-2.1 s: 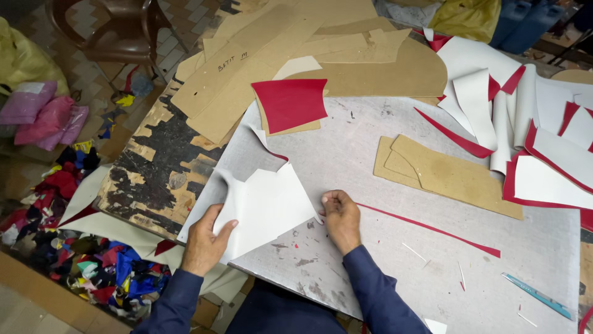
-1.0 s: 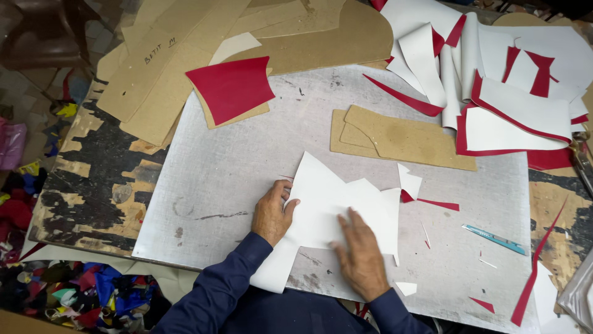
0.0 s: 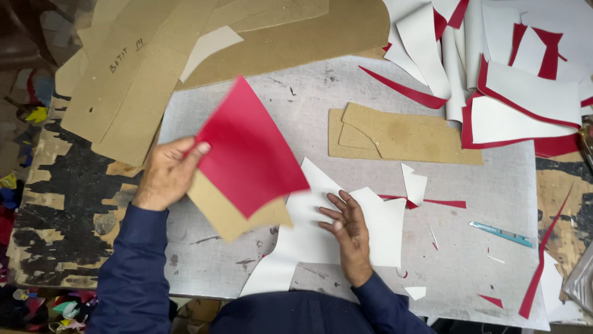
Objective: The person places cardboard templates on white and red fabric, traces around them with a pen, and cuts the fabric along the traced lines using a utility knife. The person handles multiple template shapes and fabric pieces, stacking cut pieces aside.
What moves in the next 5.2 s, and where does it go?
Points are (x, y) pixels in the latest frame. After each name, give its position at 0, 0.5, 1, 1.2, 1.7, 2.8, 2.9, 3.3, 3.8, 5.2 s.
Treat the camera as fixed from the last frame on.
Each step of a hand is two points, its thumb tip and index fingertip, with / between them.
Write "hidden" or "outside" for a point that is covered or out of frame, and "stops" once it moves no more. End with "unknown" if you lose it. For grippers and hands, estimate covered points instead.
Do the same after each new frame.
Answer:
red flared fabric panel: (248, 148) (313, 173) (238, 159) stops
short flared cardboard template: (227, 212) (289, 244) (338, 228) (324, 223) (332, 222) (337, 224) (340, 224) (333, 225) stops
blue utility knife: (502, 234) (502, 234) (502, 234) (502, 234) (502, 234) (502, 234) (502, 234) (486, 226) (372, 224) (311, 177)
left hand: (208, 146)/(217, 143) (274, 151)/(290, 156) (284, 244)/(275, 210) (299, 254)/(290, 222) (311, 257)/(300, 228) (323, 257)/(329, 238) (321, 255)/(333, 235) (326, 249)/(330, 229) (333, 253)/(330, 229) (331, 254)/(339, 228)
right hand: (332, 223)/(335, 193) (318, 243)/(325, 212) (336, 198)/(333, 185) (342, 203)/(345, 184) (381, 219)/(381, 211) (390, 219)/(389, 213) (427, 214)/(419, 207) (504, 235)/(496, 219) (366, 218)/(367, 212) (318, 177)/(313, 170)

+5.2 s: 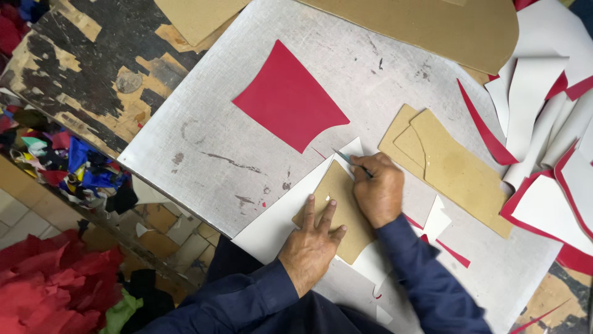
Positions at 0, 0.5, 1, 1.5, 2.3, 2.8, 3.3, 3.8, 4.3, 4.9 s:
red flared fabric panel: (287, 98) (287, 98) (287, 98) (287, 98) (287, 98) (287, 98) (287, 98) (287, 98) (297, 94) (320, 140)
short flared cardboard template: (338, 209) (338, 209) (338, 209) (338, 209) (338, 209) (338, 209) (338, 209) (343, 272) (307, 214) (307, 214)
blue utility knife: (357, 164) (415, 252) (398, 257) (377, 259) (343, 305) (367, 291) (393, 277) (421, 261) (450, 218) (359, 170)
white flared fabric panel: hidden hidden hidden hidden hidden hidden hidden (343, 216) (439, 187) (327, 130)
left hand: (321, 244)/(341, 225) (310, 239)/(339, 222) (346, 227)/(379, 230) (334, 240)/(385, 234) (333, 244)/(386, 235) (312, 199)/(352, 196) (330, 197)/(355, 196) (307, 254)/(319, 245) (300, 150)/(311, 126) (309, 121)/(317, 109)
right hand: (354, 168)/(354, 159) (418, 264)/(414, 248) (383, 251)/(396, 239) (377, 253)/(394, 251) (335, 301)/(346, 284) (326, 273)/(321, 255) (321, 264)/(315, 241) (389, 241)/(393, 230) (440, 206)/(453, 205) (346, 164)/(350, 149)

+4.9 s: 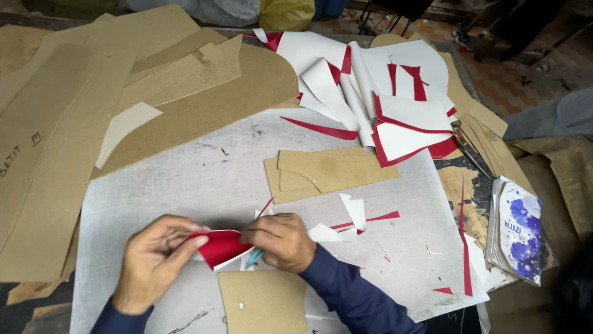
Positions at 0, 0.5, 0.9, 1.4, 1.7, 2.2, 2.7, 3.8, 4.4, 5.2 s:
large white fabric sheet with red reverse: outside outside outside outside outside outside outside outside (420, 264) (290, 246)
red flared fabric panel: (221, 249) (391, 72) (379, 99) stops
short flared cardboard template: (264, 302) (277, 293) (245, 278) (77, 178) stops
blue utility knife: (254, 257) (456, 99) (375, 212) (246, 298) (282, 274) (332, 241) (397, 326) (273, 315) (546, 242) (421, 224)
white flared fabric panel: (222, 231) (428, 87) (411, 118) stops
jagged white fabric offcut: (324, 233) (324, 233) (311, 233) (306, 238) (306, 236) (316, 237) outside hidden hidden hidden
thin red fabric strip: (375, 219) (375, 219) (375, 219) (375, 219) (375, 219) (375, 219) (392, 277) hidden hidden hidden
left hand: (200, 243)/(200, 229) (257, 318)/(260, 263) (233, 284)/(232, 262) (168, 211)/(159, 189) (258, 253)/(263, 217) (312, 248)/(312, 227) (282, 277)/(278, 253) outside/(239, 314) outside/(253, 317) (226, 252)/(208, 250)
right hand: (254, 244)/(244, 236) (433, 96)/(479, 83) (358, 212)/(370, 201) (272, 302)/(254, 296) (331, 276)/(320, 276) (327, 246)/(327, 233) outside/(386, 331) (256, 322)/(255, 315) (565, 188)/(560, 187) (408, 230)/(420, 223)

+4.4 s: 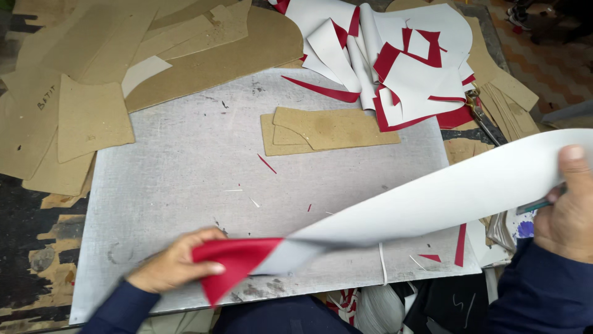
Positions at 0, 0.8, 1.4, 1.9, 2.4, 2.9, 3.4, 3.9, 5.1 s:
large white fabric sheet with red reverse: (389, 213) (284, 203) (264, 209) (270, 219) (253, 207) stops
blue utility knife: (536, 205) (423, 198) (328, 153) (364, 164) (295, 222) (332, 233) (341, 245) (354, 241) (368, 167)
long curved cardboard template: (334, 128) (334, 128) (330, 154) (347, 152) (259, 223) (244, 218) (273, 224) (281, 225) (310, 165)
narrow rectangular cardboard template: (289, 136) (289, 136) (300, 154) (309, 169) stops
left hand: (227, 268)/(233, 254) (223, 202)/(207, 199) (202, 220)/(185, 209) (197, 221)/(193, 214) (189, 229)/(182, 217) (166, 220)/(165, 219) (202, 268)/(213, 248) (218, 259)/(223, 242) (218, 259)/(215, 235)
right hand: (563, 144)/(558, 144) (409, 203)/(423, 197) (316, 177)/(325, 138) (352, 178)/(363, 146) (286, 251)/(291, 195) (327, 229)/(315, 215) (327, 249)/(334, 221) (339, 244)/(349, 223) (357, 195)/(368, 158)

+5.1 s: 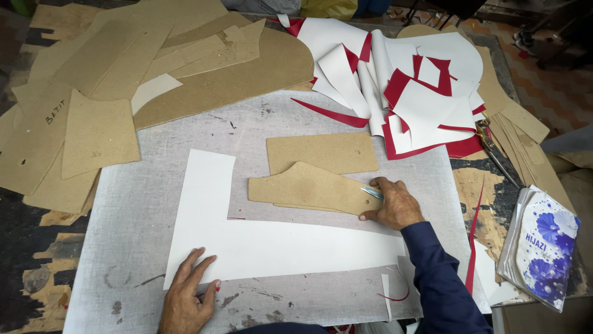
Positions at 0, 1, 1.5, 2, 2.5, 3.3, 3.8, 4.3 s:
blue utility knife: (373, 193) (393, 152) (397, 162) (358, 190) (315, 238) (347, 243) (369, 245) (330, 260)
long curved cardboard template: (315, 189) (310, 196) (310, 196) (329, 181) (336, 181) stops
narrow rectangular cardboard template: (310, 207) (310, 207) (322, 200) (329, 196) (336, 198) stops
wide rectangular cardboard template: (322, 152) (319, 145) (344, 100) (330, 129) stops
right hand: (361, 222)/(373, 183) (376, 142)/(376, 137) (385, 154)/(386, 155) (347, 203)/(358, 179) (328, 244)/(323, 232) (327, 241)/(318, 235) (358, 242)/(341, 236) (327, 268)/(328, 255)

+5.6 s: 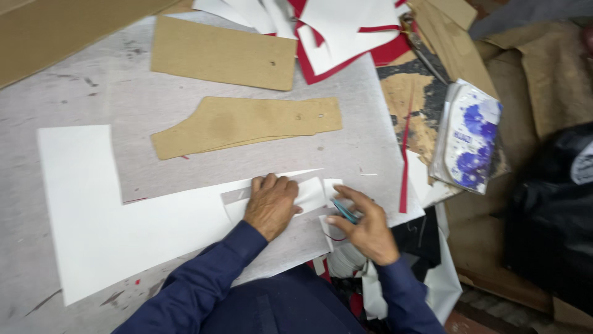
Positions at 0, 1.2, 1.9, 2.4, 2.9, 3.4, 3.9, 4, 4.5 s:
large white fabric sheet with red reverse: (148, 237) (107, 238) (95, 213) stops
blue utility knife: (346, 212) hidden (150, 215) (269, 202) (100, 265) (140, 264) (269, 232) (289, 227) hidden
white rectangular fabric piece: (301, 197) (359, 140) stops
left hand: (300, 209)/(294, 192) (91, 273)/(68, 213) (107, 281)/(77, 203) (99, 271)/(73, 204) (91, 241)/(46, 196) (118, 288)/(61, 237) (120, 285)/(58, 233) (125, 286)/(91, 232) (212, 239)/(207, 203)
right hand: (332, 220)/(335, 190) (197, 217)/(176, 216) (137, 228)/(109, 224) (271, 207)/(271, 196) (99, 273)/(94, 248) (125, 286)/(98, 276) (288, 225)/(278, 220) (293, 234)/(290, 224) (236, 252)/(233, 232)

